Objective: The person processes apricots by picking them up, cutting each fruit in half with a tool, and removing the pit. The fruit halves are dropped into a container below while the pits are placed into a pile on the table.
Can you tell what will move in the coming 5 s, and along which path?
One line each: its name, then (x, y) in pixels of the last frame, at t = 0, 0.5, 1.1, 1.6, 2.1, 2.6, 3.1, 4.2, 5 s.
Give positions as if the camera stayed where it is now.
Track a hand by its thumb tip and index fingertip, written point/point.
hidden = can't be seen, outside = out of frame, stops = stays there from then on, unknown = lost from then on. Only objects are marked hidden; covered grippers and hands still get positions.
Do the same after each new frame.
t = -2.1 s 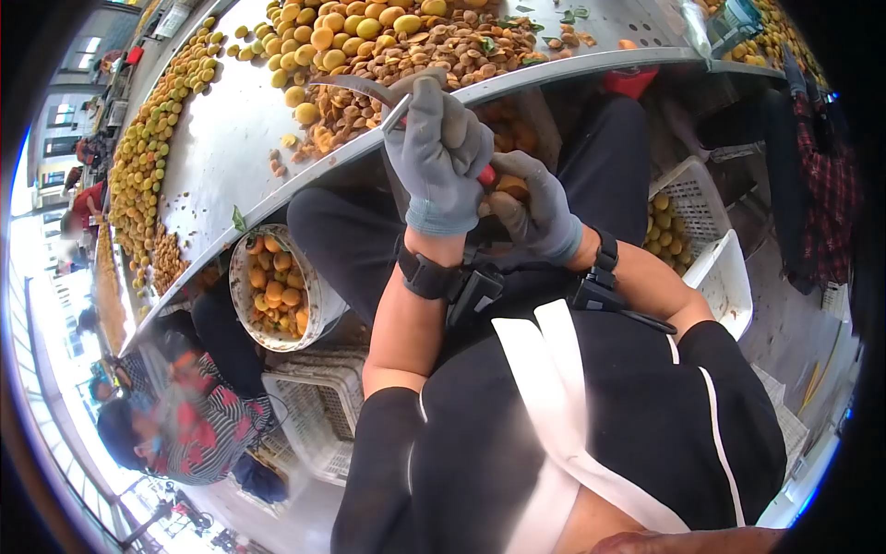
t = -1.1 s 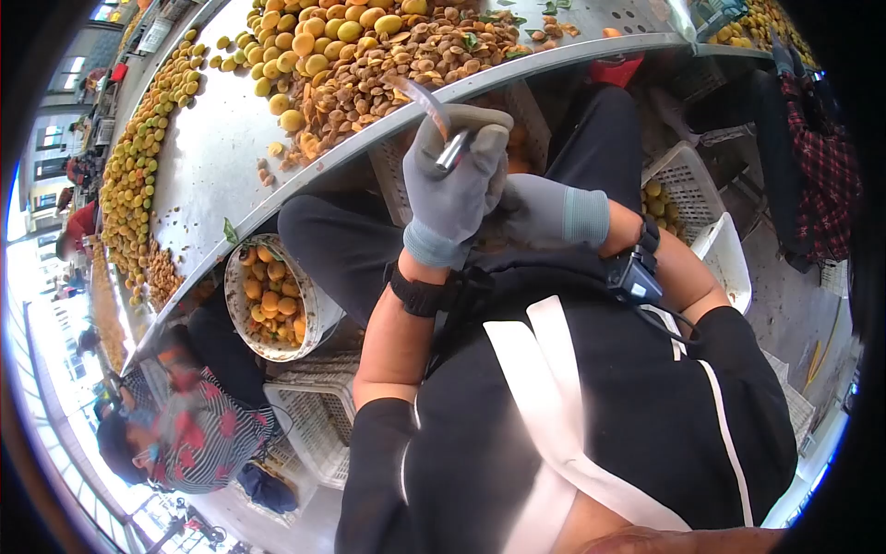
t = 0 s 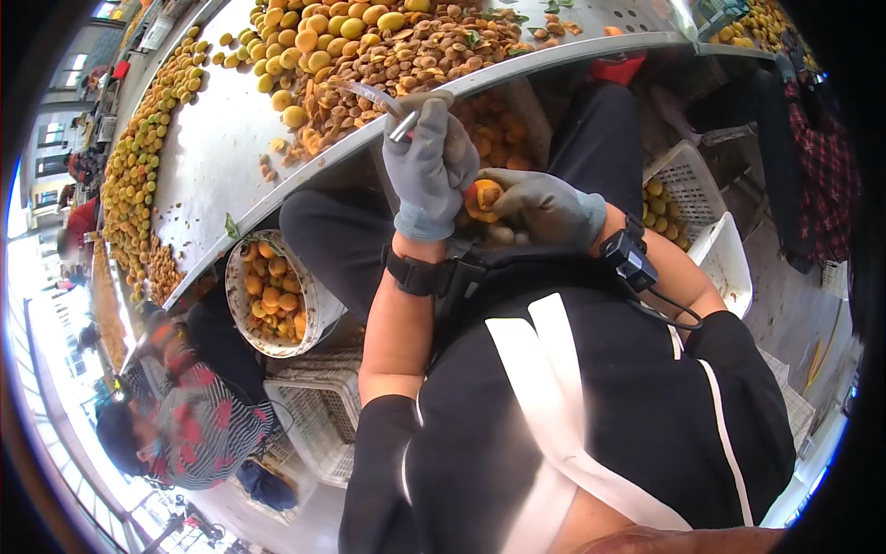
curved knife with red handle: (401, 116) (384, 125) (341, 153) (359, 150) (425, 141) (426, 140) (458, 146) (477, 174) (470, 185)
orange apricot: (482, 199) (469, 190) (482, 164) hidden hidden hidden hidden hidden hidden
orange apricot: hidden hidden hidden outside outside outside (466, 112) (503, 145) (506, 160)
left hand: (429, 101)/(453, 101) (410, 104)/(423, 105) (360, 131)/(371, 129) (378, 134)/(388, 130) (450, 147)/(448, 135) (451, 142)/(449, 133) (467, 167)/(454, 149) (485, 191)/(467, 144) (468, 189)/(457, 142)
right hand: (491, 204)/(461, 194) (466, 188)/(460, 187) (483, 137)/(466, 149) (445, 75)/(441, 83) outside outside (466, 122)/(453, 112) (490, 155)/(484, 138) (486, 196)/(483, 156)

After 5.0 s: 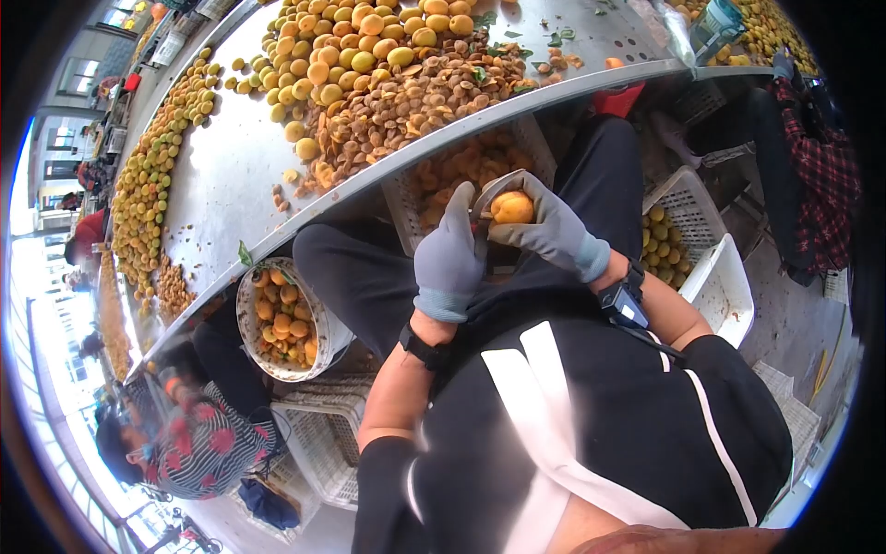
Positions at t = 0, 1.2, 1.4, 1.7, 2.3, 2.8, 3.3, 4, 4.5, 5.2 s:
curved knife with red handle: (478, 224) (445, 170) (482, 203) (484, 232) (486, 223) (485, 215) (489, 210) (490, 210) (483, 202) (462, 205)
orange apricot: (512, 209) (545, 179) (548, 177) (529, 187) (512, 193) (506, 187) (506, 187) (509, 188) (499, 189) (506, 192)
left hand: (476, 228)/(466, 184) (468, 188)/(450, 146) (488, 215)/(488, 192) (496, 244)/(484, 223) (497, 229)/(479, 218) (503, 224)/(479, 215) (496, 219)/(479, 207) (489, 219)/(478, 215) (486, 216)/(473, 207) (478, 213)/(458, 210)
right hand: (493, 237)/(490, 198) (545, 177)/(529, 154) (541, 190)/(526, 155) (530, 208)/(510, 163) (518, 203)/(503, 165) (510, 197)/(502, 159) (527, 167)/(497, 167) (523, 172)/(501, 179) (524, 178)/(494, 178) (515, 199)/(490, 172)

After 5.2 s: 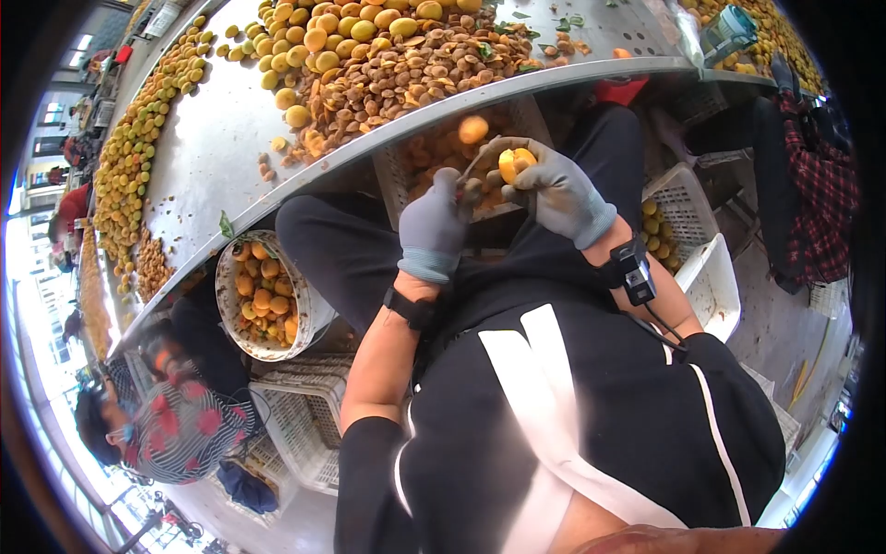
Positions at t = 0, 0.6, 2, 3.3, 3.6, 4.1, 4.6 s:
curved knife with red handle: (461, 179) (453, 177) (446, 175) (468, 204) (473, 202) (480, 197) (480, 206)
orange apricot: hidden hidden outside (506, 168) (507, 167) (513, 156) (504, 169)
left hand: (478, 188)/(456, 184) (473, 185)/(451, 183) (458, 184)/(444, 181) (474, 217)/(461, 198) (475, 214)/(459, 199) (502, 214)/(483, 182) (498, 220)/(485, 196)
right hand: (520, 175)/(493, 146) (523, 171)/(503, 152) outside (492, 198)/(484, 149) (490, 191)/(488, 145) (506, 173)/(503, 131) (512, 178)/(494, 141)

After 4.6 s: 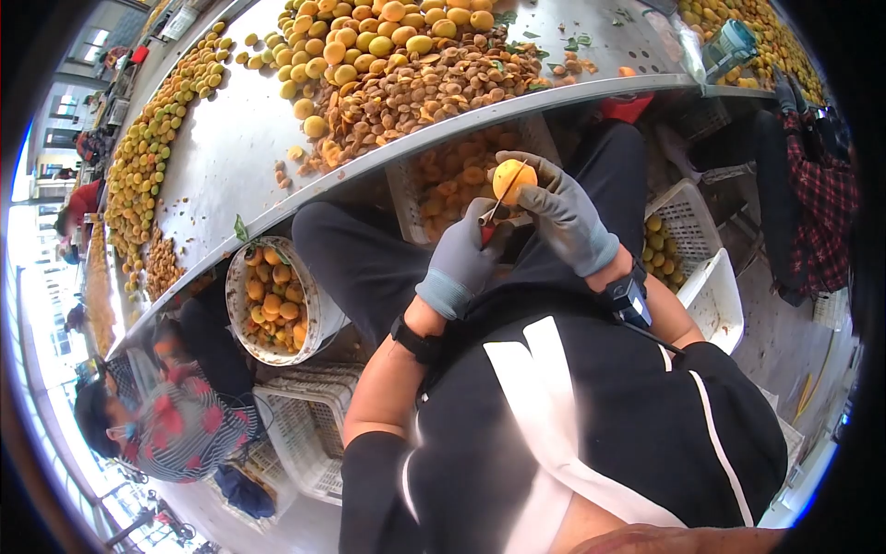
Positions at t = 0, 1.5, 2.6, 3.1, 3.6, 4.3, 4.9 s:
curved knife with red handle: (490, 217) (488, 203) (452, 190) (460, 193) (449, 193) (462, 206) (468, 193)
left hand: (507, 231)/(495, 208) (488, 220)/(480, 207) (464, 204)/(452, 203) (470, 209)/(463, 210) (461, 209)/(451, 207) (468, 220)/(455, 219) (481, 204)/(471, 199)
right hand: (522, 190)/(505, 155) (516, 184)/(490, 170) (518, 170)/(494, 155) (526, 171)/(509, 159) (525, 186)/(520, 164) (488, 25)/(481, 17) (485, 14)/(485, 15)

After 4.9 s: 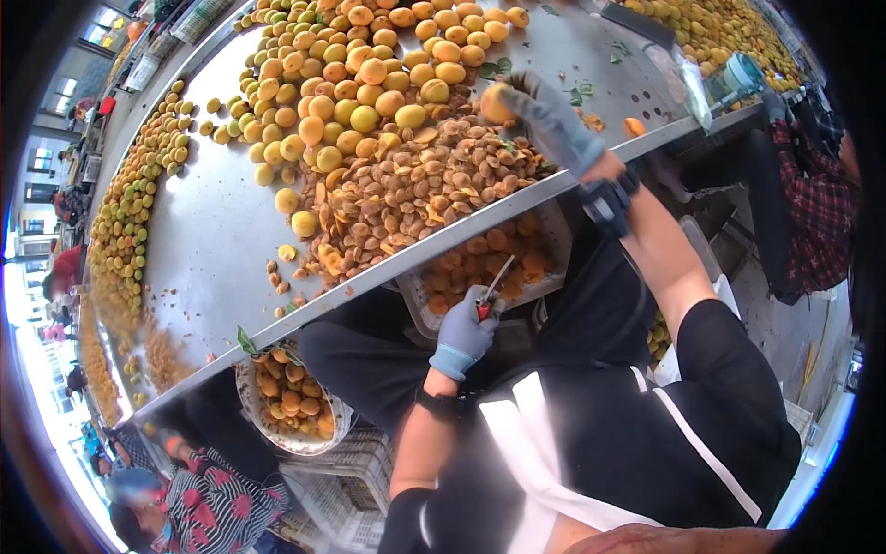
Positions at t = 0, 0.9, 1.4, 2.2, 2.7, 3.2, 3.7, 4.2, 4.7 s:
curved knife with red handle: (487, 296) (518, 355) (517, 331) (517, 324) (514, 318) (516, 317) (515, 314) (478, 302) (476, 300)
yellow-orange apricot: (497, 102) (572, 341) (561, 322) (550, 315) (544, 314) (552, 324) (555, 329) (561, 320) (542, 296)
left hand: (503, 308)/(491, 302) (530, 362)/(519, 345) (527, 351)/(518, 331) (521, 341)/(513, 327) (514, 337)/(504, 322) (510, 335)/(502, 321) (504, 331)/(497, 316) (476, 322)/(468, 310) (478, 316)/(474, 307)
right hand: (502, 97)/(495, 89) (568, 365)/(549, 323) (555, 346)/(540, 305) (560, 314)/(536, 286) (554, 309)/(527, 303) (562, 319)/(537, 308) (567, 334)/(537, 317) (561, 322)/(539, 290) (547, 286)/(529, 280)

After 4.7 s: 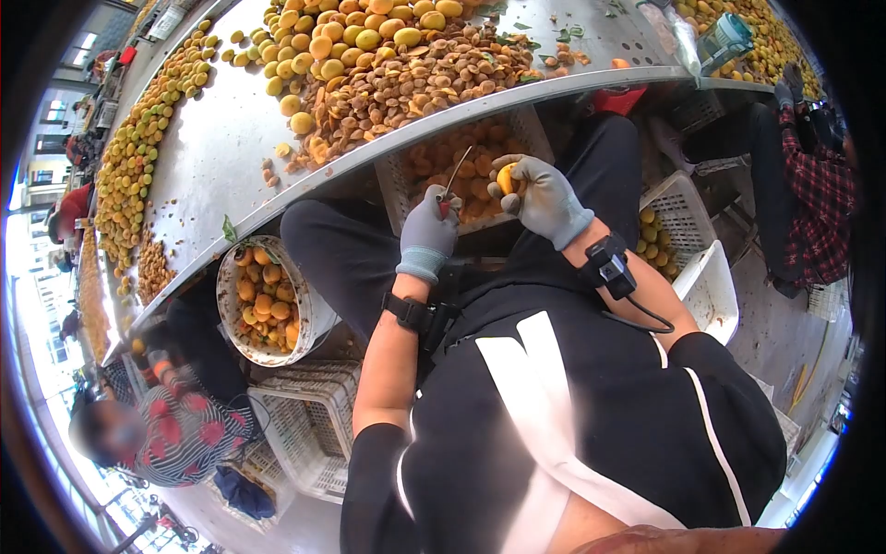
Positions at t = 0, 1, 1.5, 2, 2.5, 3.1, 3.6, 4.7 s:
curved knife with red handle: (447, 191) (441, 190) (457, 203) (447, 185) (463, 209) (472, 218) (469, 212) (474, 207)
orange apricot: outside outside outside (485, 15) (498, 155) (499, 177) stops
left hand: (449, 208)/(445, 199) (455, 198)/(446, 196) (461, 213)/(453, 201) (462, 197)/(460, 186) (478, 218)/(469, 194) (478, 230)/(469, 214) (480, 225)/(469, 216) (477, 225)/(466, 207)
right hand: (514, 169)/(496, 163) (483, 56)/(466, 40) (473, 1)/outside (496, 9)/(479, 12) (496, 179)/(487, 135) (499, 201)/(486, 152) (504, 182)/(488, 157) (499, 180)/(486, 160)

